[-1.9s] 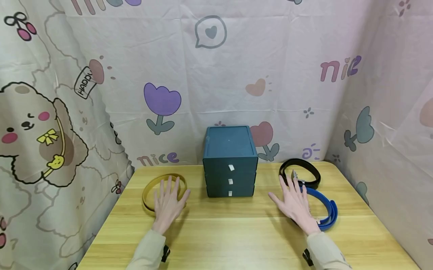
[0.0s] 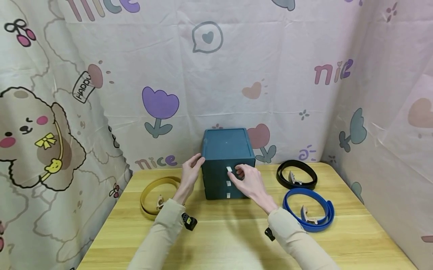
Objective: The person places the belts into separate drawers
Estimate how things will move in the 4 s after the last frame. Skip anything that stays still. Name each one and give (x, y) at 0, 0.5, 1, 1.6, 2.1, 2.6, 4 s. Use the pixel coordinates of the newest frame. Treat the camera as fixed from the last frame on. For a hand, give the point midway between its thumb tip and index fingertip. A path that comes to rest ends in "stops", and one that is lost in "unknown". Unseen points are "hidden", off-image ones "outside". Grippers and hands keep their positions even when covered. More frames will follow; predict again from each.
teal top drawer with white pull tab: (229, 166) (228, 166) (228, 166) (228, 168) (228, 169) (228, 171) (230, 179)
right hand: (227, 174) (223, 174) (224, 174) (224, 178) (224, 181) (225, 185) (228, 199)

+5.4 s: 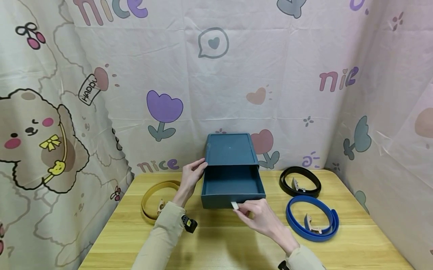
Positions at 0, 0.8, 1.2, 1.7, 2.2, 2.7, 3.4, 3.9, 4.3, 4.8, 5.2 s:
right hand: (230, 215) (231, 220) (231, 221) (231, 224) (231, 223) (258, 227) (304, 225) (310, 237) (311, 237) stops

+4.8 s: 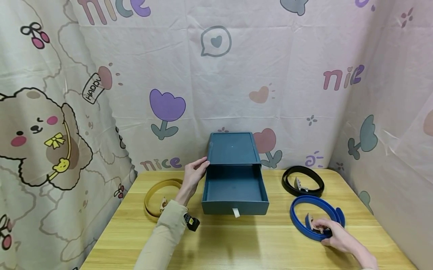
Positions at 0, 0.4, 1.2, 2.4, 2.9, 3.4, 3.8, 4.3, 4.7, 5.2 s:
coiled blue belt: (317, 218) (315, 218) (314, 213) (304, 190) (290, 178) (271, 175) (256, 176) (244, 182) (238, 186) (234, 188)
right hand: (314, 238) (315, 239) (316, 229) (309, 209) (296, 196) (277, 191) (263, 191) (250, 196) (244, 198) (240, 199)

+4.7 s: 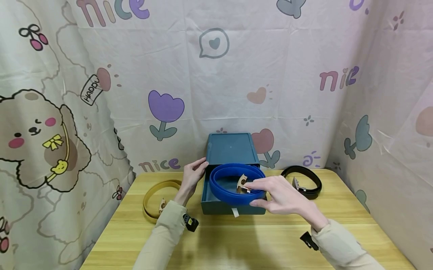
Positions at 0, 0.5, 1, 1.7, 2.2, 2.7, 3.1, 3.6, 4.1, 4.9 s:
right hand: (243, 198) (239, 198) (238, 194) (235, 191) (234, 194) stops

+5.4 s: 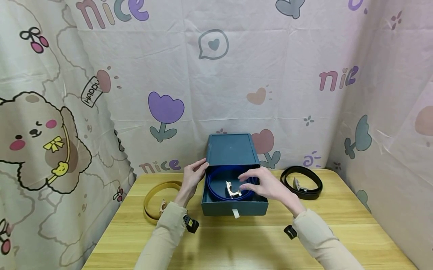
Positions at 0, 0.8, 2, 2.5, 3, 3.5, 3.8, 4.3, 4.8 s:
right hand: (236, 186) (238, 187) (234, 214) (232, 218) (231, 221) (231, 220) (231, 220) (232, 219) (232, 216)

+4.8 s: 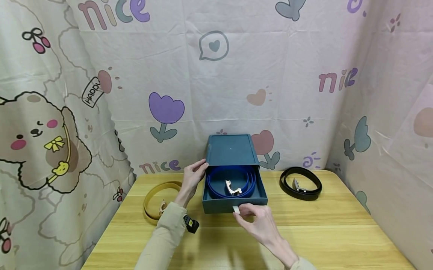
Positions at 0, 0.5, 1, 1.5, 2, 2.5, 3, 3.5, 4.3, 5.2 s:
teal top drawer with white pull tab: (234, 191) (234, 190) (234, 188) (234, 187) (233, 185) (233, 184) (233, 182) (232, 181) (232, 179) (232, 177)
right hand: (231, 216) (231, 214) (231, 211) (231, 208) (230, 205) (230, 202) (229, 198) (229, 196) (229, 192) (228, 188)

